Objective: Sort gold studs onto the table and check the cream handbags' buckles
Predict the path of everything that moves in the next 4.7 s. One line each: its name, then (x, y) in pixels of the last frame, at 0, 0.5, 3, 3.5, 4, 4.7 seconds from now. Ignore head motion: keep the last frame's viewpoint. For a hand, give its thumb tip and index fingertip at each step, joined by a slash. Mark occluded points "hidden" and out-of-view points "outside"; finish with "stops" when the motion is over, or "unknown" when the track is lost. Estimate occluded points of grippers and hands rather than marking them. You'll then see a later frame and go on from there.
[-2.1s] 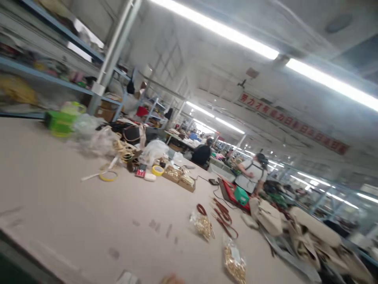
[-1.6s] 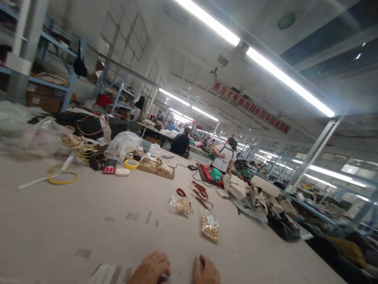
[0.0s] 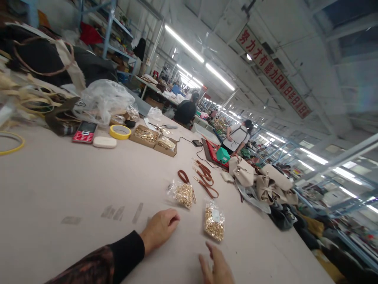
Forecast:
bunch of brown leather straps with gold clasps: (204, 177) (204, 177) (198, 171) (164, 178) (114, 188) (114, 188)

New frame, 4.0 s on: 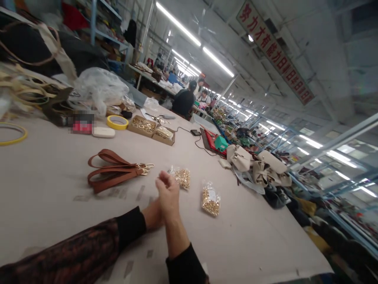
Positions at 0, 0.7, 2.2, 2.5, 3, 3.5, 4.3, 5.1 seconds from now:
left hand: (178, 208)/(177, 207) (170, 197)/(175, 198) (173, 179)/(167, 170) (170, 177)/(167, 172) (167, 171)/(164, 174) (178, 194)/(171, 166) (167, 181)/(163, 165) (174, 177)/(167, 166)
right hand: (157, 181)/(160, 173) (186, 180)/(188, 174) (186, 185)/(186, 180) (185, 186)/(185, 181) (185, 185)/(186, 181) (185, 185)/(186, 181) (187, 186)/(189, 176) (185, 184)/(187, 178)

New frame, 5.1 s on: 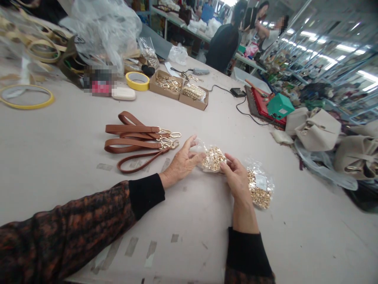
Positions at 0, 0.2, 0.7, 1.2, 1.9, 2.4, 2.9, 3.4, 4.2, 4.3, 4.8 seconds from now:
clear bag of gold studs: (212, 159) (212, 159) (217, 154) (219, 155) (223, 156) (222, 156) (223, 157) (228, 155) (234, 154) (233, 150) (234, 158)
left hand: (205, 154)/(196, 137) (202, 150)/(195, 137) (197, 162)/(195, 137) (195, 167)/(201, 141) (195, 173)/(206, 151) (200, 173)/(206, 152) (199, 173)/(206, 152) (201, 172)/(206, 153) (201, 173)/(207, 153) (201, 173)/(206, 152) (205, 171)/(207, 151)
right hand: (220, 162)/(224, 154) (221, 161)/(225, 154) (230, 157)/(233, 151) (236, 157)/(240, 153) (242, 156)/(246, 154) (243, 157)/(248, 154) (244, 156)/(249, 154) (245, 157)/(251, 155) (238, 160)/(244, 157) (237, 160)/(242, 158) (232, 163)/(235, 160)

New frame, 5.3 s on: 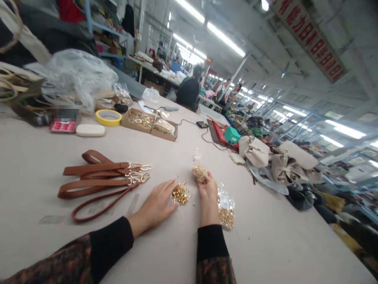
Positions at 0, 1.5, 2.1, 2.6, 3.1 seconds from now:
clear bag of gold studs: (200, 170) (198, 179) (194, 183) (197, 178) (186, 180)
left hand: (172, 205)/(178, 186) (183, 213)/(180, 184) (182, 212)/(180, 184) (181, 210)/(180, 183) (183, 192)/(175, 167)
right hand: (204, 174)/(208, 174) (208, 178)/(209, 173) (209, 179)/(211, 176) (209, 178)/(213, 177) (196, 177)/(199, 175)

